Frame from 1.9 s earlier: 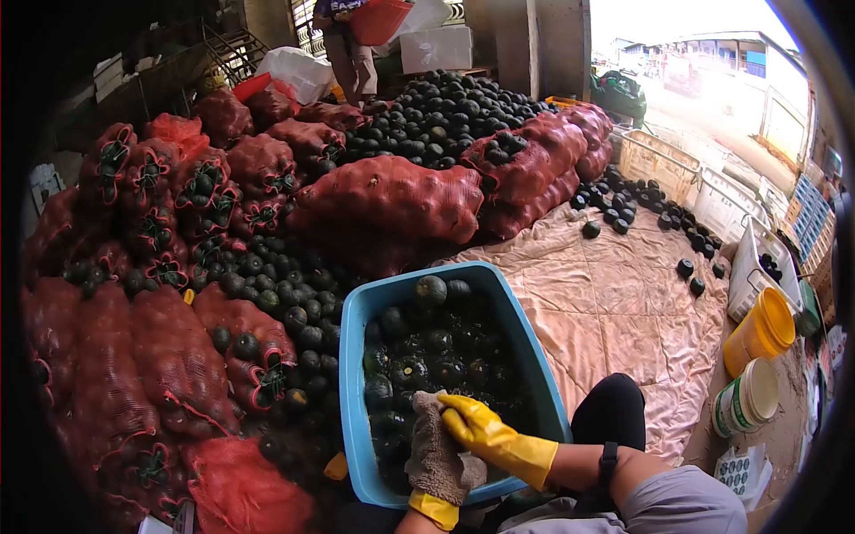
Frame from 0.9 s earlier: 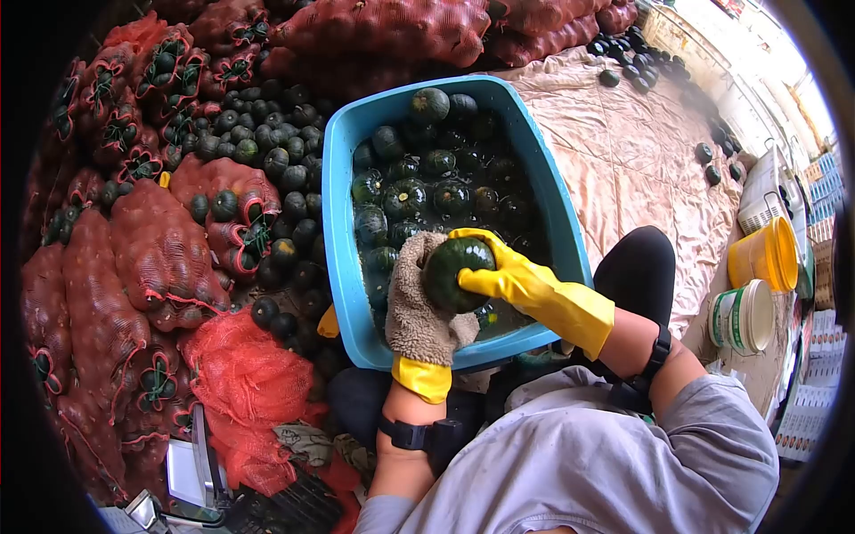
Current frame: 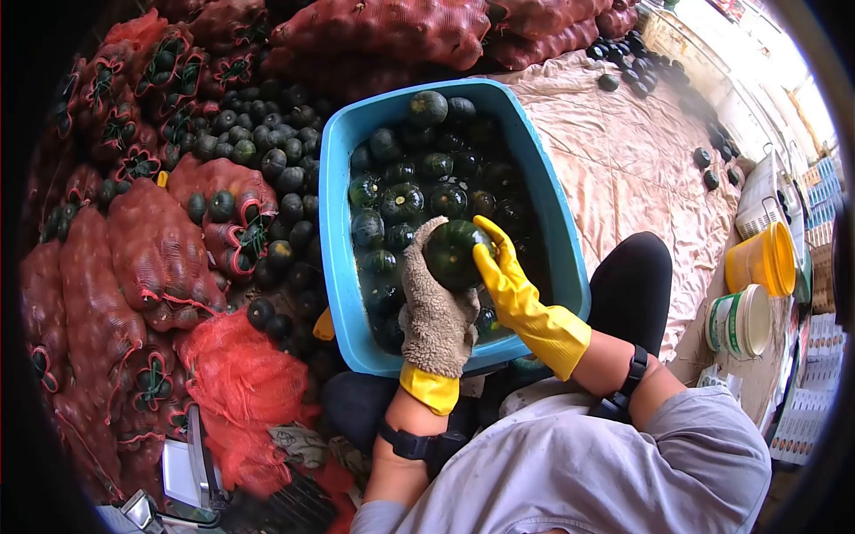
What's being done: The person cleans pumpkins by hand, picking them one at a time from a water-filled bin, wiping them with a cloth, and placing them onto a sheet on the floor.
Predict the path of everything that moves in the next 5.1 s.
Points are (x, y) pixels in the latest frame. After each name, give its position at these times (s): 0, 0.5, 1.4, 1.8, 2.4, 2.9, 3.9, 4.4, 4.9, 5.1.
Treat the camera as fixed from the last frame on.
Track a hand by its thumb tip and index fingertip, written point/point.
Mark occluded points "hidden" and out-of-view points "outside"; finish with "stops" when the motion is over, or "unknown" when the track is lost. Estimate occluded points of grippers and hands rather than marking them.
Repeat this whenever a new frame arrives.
beige fuzzy wiping cloth: (434, 312) (433, 306) (408, 302) (410, 300) (418, 303) (426, 304) (436, 310) (491, 324) (447, 337) (462, 325)
small dark green pumpkin: (457, 254) (455, 251) (477, 255) (487, 257) (581, 162) hidden hidden hidden hidden hidden
small dark green pumpkin: hidden hidden hidden hidden hidden hidden (496, 271) (541, 237) (496, 301) (503, 268)
left hand: (439, 243)/(449, 229) (438, 236)/(446, 226) (422, 264)/(416, 249) (408, 257)/(411, 244) (406, 250)/(419, 249) (453, 271)/(437, 253) (446, 246)/(454, 228) (505, 251)/(520, 249) (468, 246)/(479, 232) (471, 244)/(489, 230)
right hand: (472, 254)/(479, 221) (445, 265)/(468, 216) (464, 296)/(472, 264) (498, 229)/(469, 240) (599, 147)/(579, 151) (473, 252)/(470, 216) (443, 280)/(446, 236) (454, 254)/(471, 217) (431, 288)/(426, 256) (444, 268)/(452, 223)

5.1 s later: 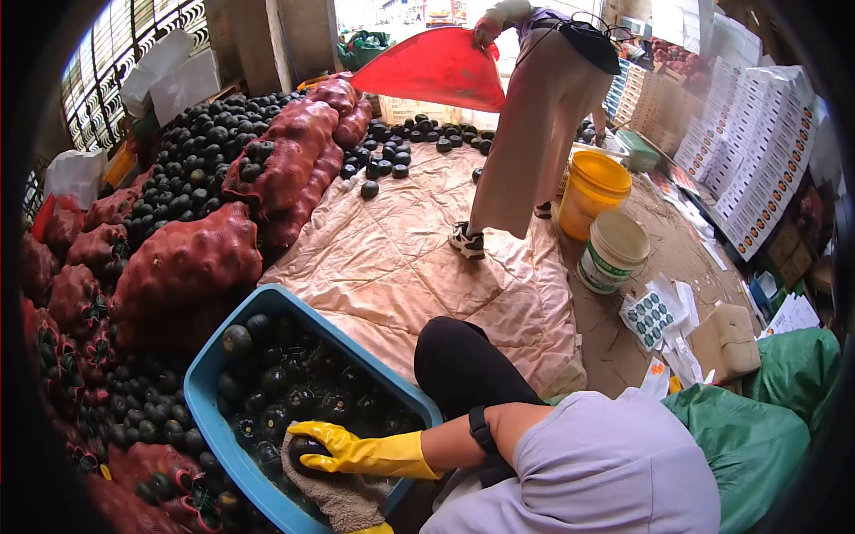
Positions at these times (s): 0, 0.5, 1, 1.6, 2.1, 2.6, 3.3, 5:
beige fuzzy wiping cloth: (337, 493) (329, 500) (328, 502) (319, 497) (314, 492) (322, 485) (324, 480) (325, 489)
small dark green pumpkin: (309, 454) (319, 463) (312, 468) (296, 464) (334, 448) (365, 424) (453, 167) hidden
left hand: (296, 444)/(306, 423) (286, 467)/(295, 442) (296, 463)/(303, 442) (282, 447)/(287, 439) (281, 464)/(298, 450) (285, 461)/(303, 447) (311, 458)/(317, 460) (312, 447)/(308, 436)
right hand: (306, 462)/(290, 429) (329, 479)/(303, 438) (322, 480)/(294, 450) (311, 450)/(303, 422) (342, 408)/(317, 439) (363, 400)/(358, 413) (358, 400)/(344, 390) (312, 456)/(304, 424)

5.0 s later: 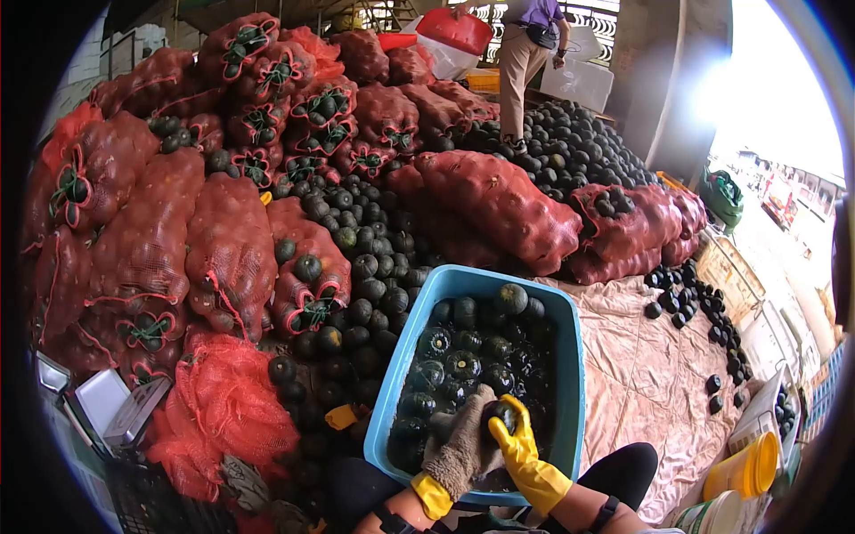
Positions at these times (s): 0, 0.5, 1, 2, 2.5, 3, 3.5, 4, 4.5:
beige fuzzy wiping cloth: (460, 443) (457, 447) (454, 443) (494, 450) (467, 444) (453, 432) (462, 446) (476, 446) (485, 450)
small dark green pumpkin: (500, 419) (499, 421) (488, 430) (633, 382) hidden hidden hidden hidden hidden
small dark green pumpkin: hidden hidden hidden hidden hidden (509, 430) (484, 446) (502, 422) (499, 439)
left hand: (504, 418)/(504, 409) (503, 430)/(497, 402) (497, 429)/(486, 397) (505, 409)/(515, 423) (483, 399)/(485, 403) (465, 393)/(476, 391) (492, 416)/(511, 416) (514, 447)/(516, 415) (509, 406)/(523, 414)
right hand: (491, 420)/(508, 399) (500, 419)/(516, 394) (480, 445)/(500, 405) (623, 390)/(605, 385) (460, 474)/(465, 457) (517, 427)/(507, 412) (478, 441)/(499, 418) (489, 422)/(500, 402) (485, 448)/(497, 413)

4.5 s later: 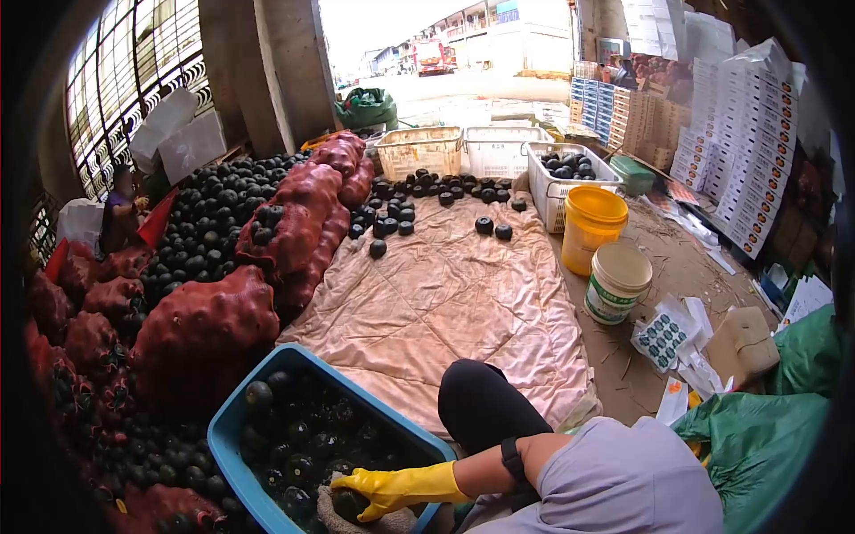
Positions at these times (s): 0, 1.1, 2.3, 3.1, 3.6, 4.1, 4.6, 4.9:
beige fuzzy wiping cloth: (350, 521) (345, 533) (335, 533) (352, 521) (350, 527) (324, 533) stops
small dark green pumpkin: (350, 502) (331, 498) hidden hidden hidden hidden hidden hidden
small dark green pumpkin: hidden hidden (375, 513) (343, 500) (330, 496) (328, 510) (352, 439) (340, 291)
left hand: (311, 490)/(338, 470) (300, 504)/(312, 486) (293, 512)/(305, 495) (335, 489)/(333, 466) (348, 491)/(317, 480) (320, 497)/(316, 485) (292, 510)/(307, 504) (290, 508)/(302, 496)
right hand: (354, 515)/(330, 486) (338, 512)/(328, 478) (391, 523)/(357, 511) (341, 507)/(327, 494) (347, 497)/(329, 464) (365, 517)/(330, 487) (358, 421)/(356, 421) (348, 460)/(334, 452)

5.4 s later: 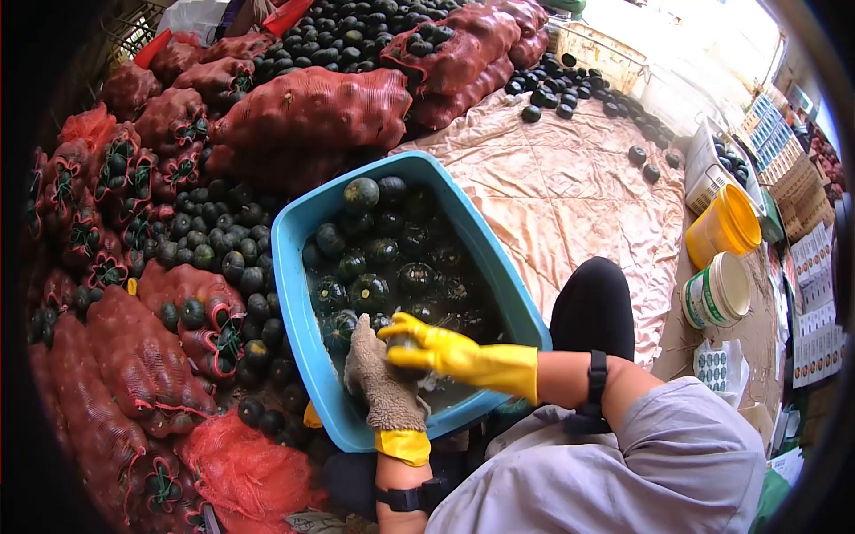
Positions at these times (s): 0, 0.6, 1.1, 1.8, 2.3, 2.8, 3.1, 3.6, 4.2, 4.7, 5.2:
beige fuzzy wiping cloth: (383, 383) (414, 388) (396, 390) (387, 393) (392, 388) (394, 390) (393, 383) (407, 387) (384, 404) (395, 394) (434, 372)
small dark green pumpkin: (406, 355) (417, 339) (411, 354) (416, 367) (420, 359) (416, 348) (423, 359) (426, 340) (449, 335) (466, 330) (535, 270)
left hand: (370, 328)/(388, 318) (417, 325)/(441, 315) (409, 338)/(411, 331) (411, 351)/(400, 334) (410, 347)/(401, 333) (391, 333)/(397, 322) (418, 345)/(406, 327) (400, 322)/(407, 326) (421, 379)/(391, 360) (400, 348)/(395, 342) (485, 376)/(458, 338)
right hand: (397, 348)/(386, 332) (404, 337)/(408, 311) (402, 349)/(394, 330) (413, 366)/(404, 343) (415, 355)/(411, 335) (408, 357)/(415, 323) (419, 377)/(415, 337) (425, 348)/(431, 316) (440, 360)/(431, 333) (471, 337)/(449, 321) (550, 242)/(532, 246)

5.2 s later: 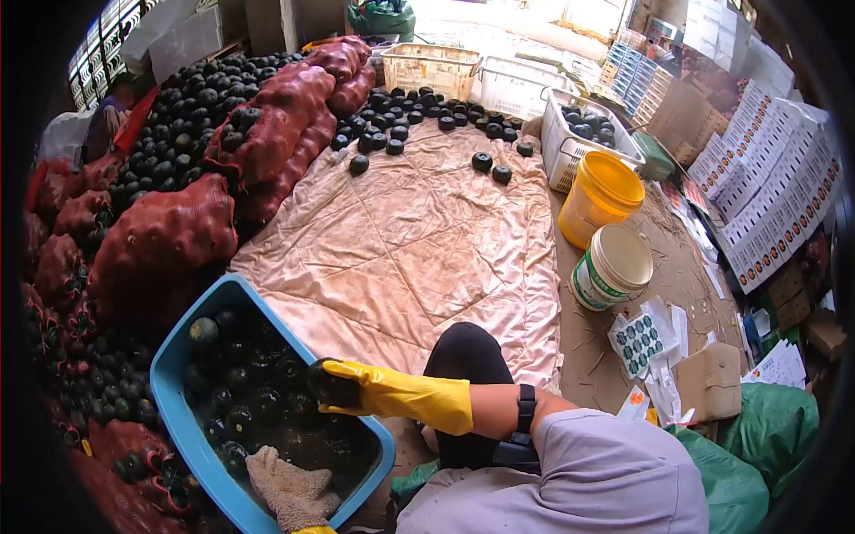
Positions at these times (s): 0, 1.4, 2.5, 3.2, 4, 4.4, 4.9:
beige fuzzy wiping cloth: (291, 489) (295, 489) (290, 496) (279, 513) (278, 508) (281, 503) (258, 509)
small dark green pumpkin: hidden hidden (281, 460) (278, 468) (278, 477) (274, 465) (267, 252)
left hand: (337, 481)/(303, 454) (256, 478)/(264, 458) (262, 450)/(274, 437) (270, 469)/(248, 456) (253, 476)/(249, 461) (250, 464)/(252, 453) (225, 477)/(238, 471)
right hand: (335, 352)/(324, 357) (332, 422)/(325, 410) (285, 475)/(273, 442) (274, 457)/(264, 428) (298, 478)/(269, 441) (285, 470)/(273, 436) (288, 330)/(274, 332)

